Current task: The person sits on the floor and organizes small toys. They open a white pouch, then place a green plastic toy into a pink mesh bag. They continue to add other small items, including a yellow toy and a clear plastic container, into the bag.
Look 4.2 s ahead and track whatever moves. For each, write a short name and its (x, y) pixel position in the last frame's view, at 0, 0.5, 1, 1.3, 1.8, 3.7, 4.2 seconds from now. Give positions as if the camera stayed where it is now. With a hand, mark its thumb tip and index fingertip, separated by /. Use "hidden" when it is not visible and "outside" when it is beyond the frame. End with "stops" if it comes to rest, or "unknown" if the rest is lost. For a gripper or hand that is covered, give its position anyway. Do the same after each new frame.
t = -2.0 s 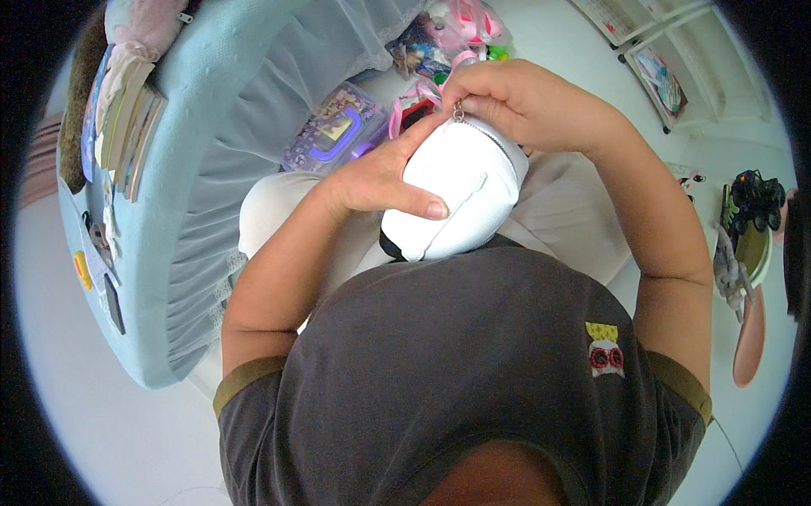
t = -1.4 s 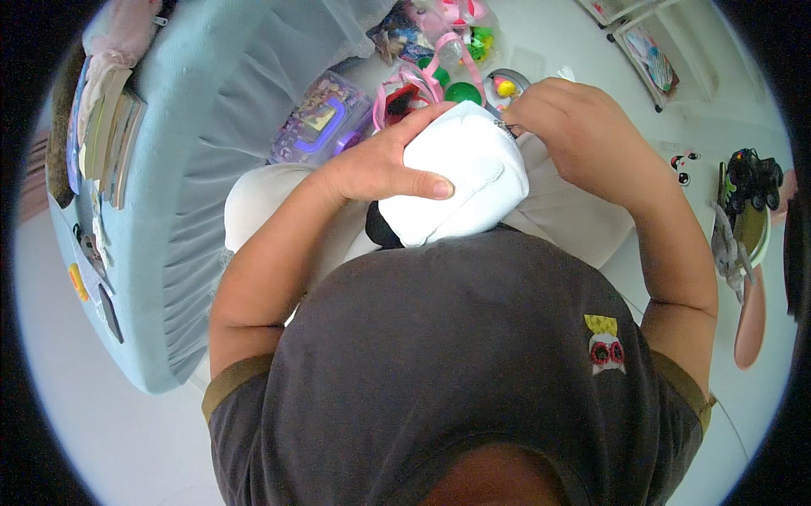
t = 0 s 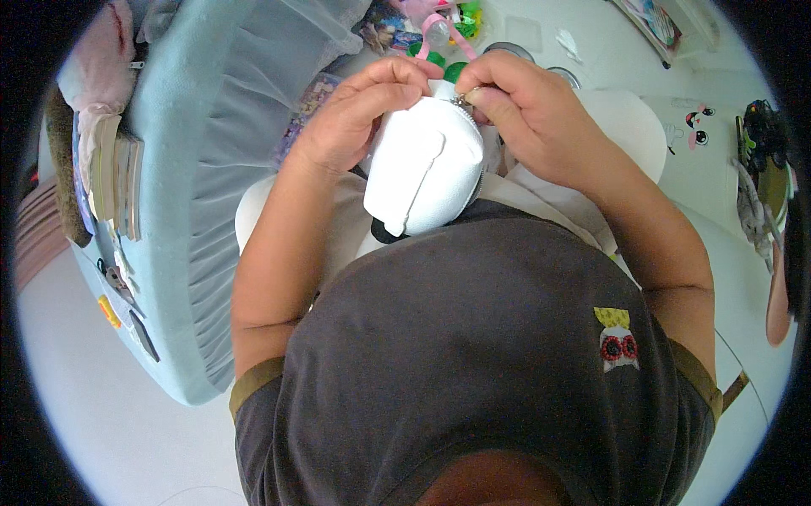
white zippered pouch: (426, 161) (413, 165) (415, 161) (409, 161) (408, 167) (396, 179) (402, 183)
left hand: (412, 94)/(424, 92) (388, 115)/(395, 111) (378, 119)/(384, 119) (371, 108)/(376, 112) (372, 109)/(373, 121) (308, 114)/(357, 96) (360, 172)/(400, 100)
right hand: (480, 95)/(469, 94) (460, 101)/(445, 96) (485, 135)/(469, 128) (474, 137)/(465, 124) (469, 127)/(464, 121) (389, 91)/(381, 91) (391, 104)/(386, 101)

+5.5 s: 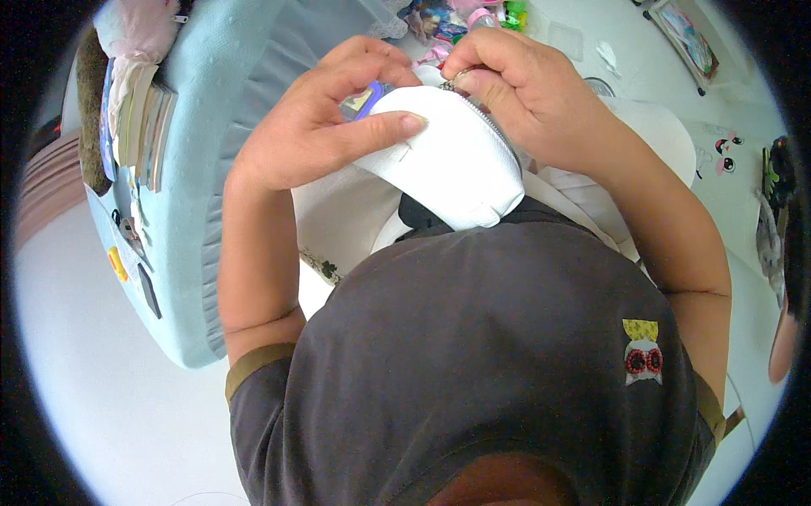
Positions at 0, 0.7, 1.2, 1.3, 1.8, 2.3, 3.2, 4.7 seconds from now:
white zippered pouch: (444, 152) (443, 147) (432, 119) (435, 120) (445, 108) (465, 145) (462, 155) (444, 144)
left hand: (408, 128)/(417, 90) (415, 169)/(378, 134) (406, 164)/(382, 125) (416, 162)/(390, 127) (432, 157)/(398, 128) (446, 178)/(419, 156) (425, 135)/(423, 99) (456, 192)/(430, 168)
right hand: (470, 75)/(458, 71) (488, 123)/(476, 114) (471, 117)/(462, 111) (466, 117)/(460, 112) (485, 103)/(478, 91) (466, 106)/(449, 95) (486, 127)/(475, 120) (455, 128)/(451, 117)

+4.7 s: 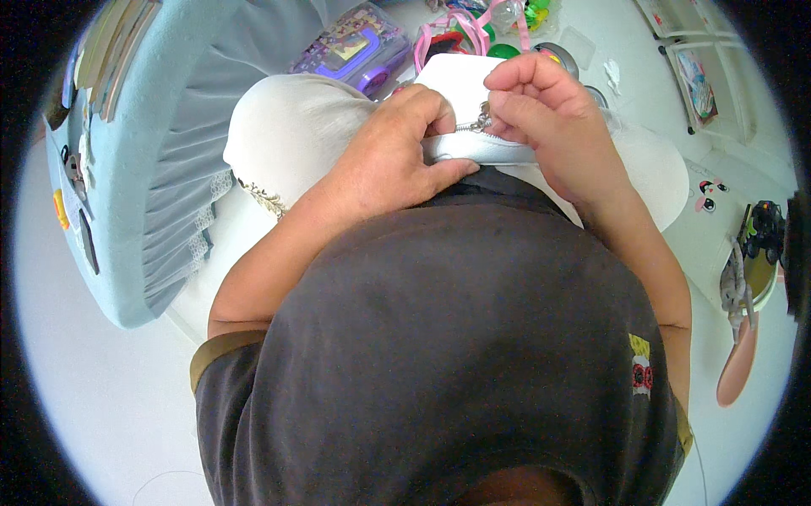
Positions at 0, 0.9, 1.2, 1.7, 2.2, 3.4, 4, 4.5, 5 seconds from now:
white zippered pouch: (469, 111) (477, 107) (476, 105) (481, 103) (483, 103) (499, 82) (500, 142) (473, 140) (458, 148)
left hand: (463, 165)/(441, 133) (475, 164)/(451, 133) (471, 158)/(448, 133) (469, 153)/(447, 129) (461, 143)/(427, 122) (489, 140)/(528, 16) (480, 178)/(545, 107) (469, 167)/(507, 106) (470, 141)/(491, 103)
right hand: (493, 98)/(488, 85) (522, 124)/(518, 105) (518, 127)/(523, 114) (524, 122)/(523, 125) (543, 104)/(544, 104) (570, 95)/(560, 91) (569, 125)/(565, 123) (563, 175)/(559, 170) (529, 193)/(522, 190)

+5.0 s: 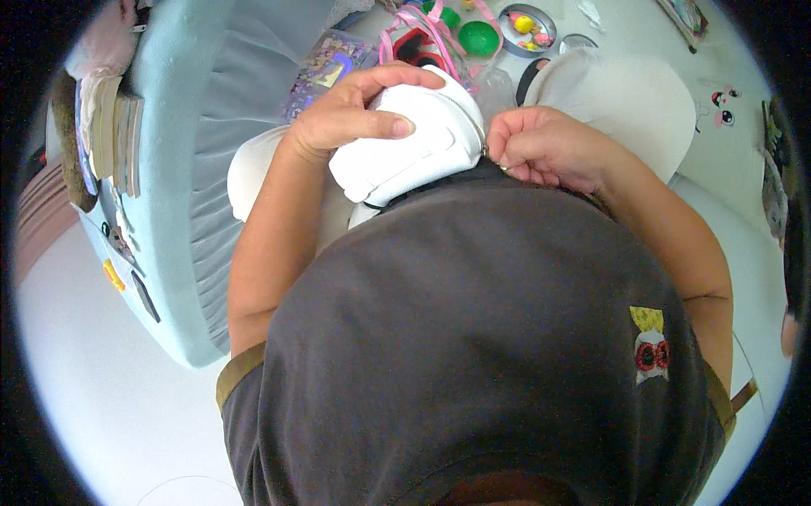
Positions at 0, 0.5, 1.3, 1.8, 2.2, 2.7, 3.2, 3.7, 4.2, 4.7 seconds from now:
white zippered pouch: (412, 139) (387, 129) (102, 249) (96, 207) (98, 197) hidden hidden hidden hidden hidden
clear bag with pink trim and straps: (421, 46) (421, 46) (421, 46) (421, 46) (421, 46) (421, 46) (424, 65) (418, 34) (420, 88) (428, 99)
left hand: (407, 130)/(437, 86) (387, 157)/(376, 66) (96, 280)/(94, 254) (81, 233)/(91, 212) (83, 215)/(93, 200) (78, 194)/(69, 192) (411, 74)/(396, 90) (382, 33)/(400, 43) (417, 77)/(411, 108) (389, 93)/(395, 100)
right hand: (502, 159)/(494, 158) (481, 94)/(472, 89) (489, 79)/(486, 76) (500, 83)/(497, 82) (488, 84)/(493, 88) (468, 97)/(474, 89) (468, 80)/(468, 74) (469, 47)/(472, 45) (462, 95)/(453, 85) (474, 86)/(467, 78)

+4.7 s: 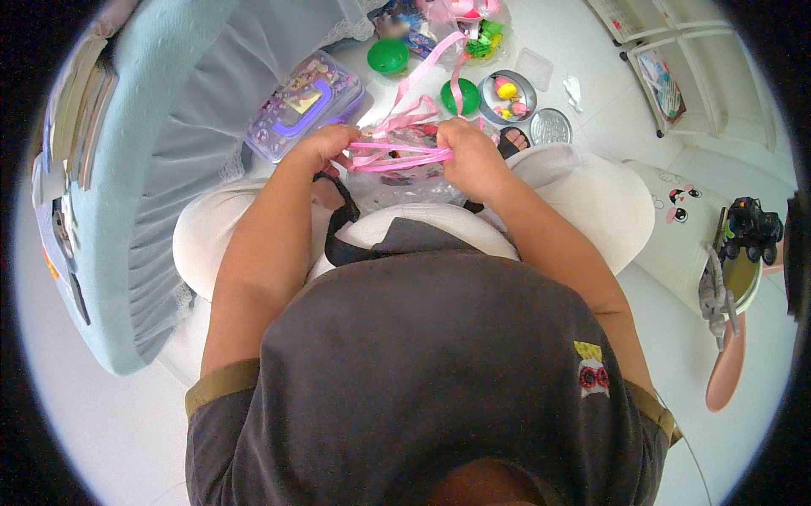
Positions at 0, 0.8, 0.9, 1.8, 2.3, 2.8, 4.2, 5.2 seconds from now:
clear bag with pink trim and straps: (400, 154) (420, 155) (430, 142) stops
green egg half with lime handle: (388, 56) (388, 56) (388, 56) outside outside (604, 220) (383, 103) (392, 105)
plain green egg half: (460, 96) (460, 96) (460, 96) (452, 112) (532, 88) (464, 89) (473, 143) (490, 120)
left hand: (361, 136)/(364, 143) (390, 147)/(393, 118) (378, 116)/(385, 97) (405, 90)/(400, 83) (401, 28)/(376, 29) (443, 125)/(389, 120) (396, 149)/(399, 110) (416, 116)/(416, 93)
right hand: (452, 155)/(447, 145) (454, 156)/(453, 137) (461, 113)/(466, 102) (463, 91)/(468, 93) (551, 79)/(554, 75) (490, 83)/(479, 71) (489, 164)/(454, 104) (457, 181)/(475, 71)

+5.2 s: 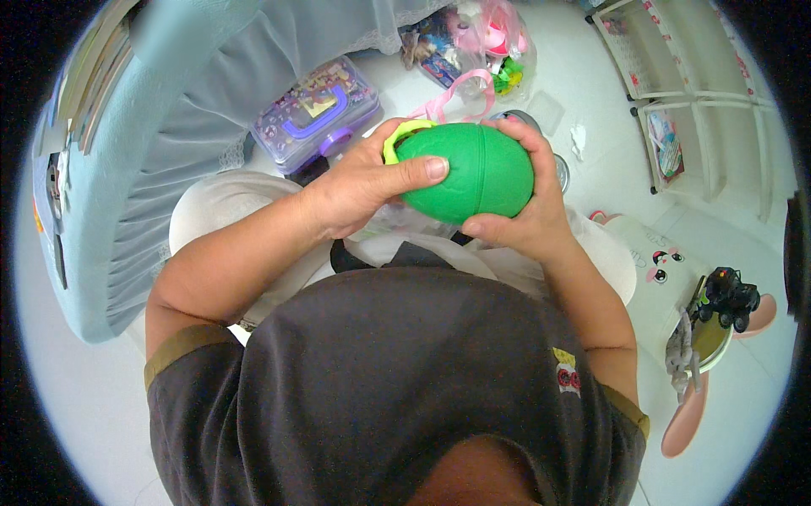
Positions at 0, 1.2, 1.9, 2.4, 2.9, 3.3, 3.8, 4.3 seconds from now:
green egg half with lime handle: (441, 171) (437, 160) (444, 165) (439, 169) (442, 169) (442, 150) (444, 148) (448, 141)
plain green egg half: (507, 175) (514, 164) (513, 168) (506, 168) (506, 170) (508, 154) (514, 149) (519, 146)
left hand: (441, 161)/(440, 130) (414, 104)/(443, 124) (419, 106)/(447, 127) (436, 129)/(441, 118) (461, 169)/(438, 121) (441, 119)/(441, 104) (442, 109)/(453, 109) (446, 107)/(442, 95)
right hand: (465, 228)/(503, 123) (482, 226)/(501, 117) (475, 225)/(495, 119) (466, 227)/(492, 116) (482, 167)/(484, 120) (472, 186)/(505, 105) (471, 182)/(514, 101) (478, 182)/(522, 98)

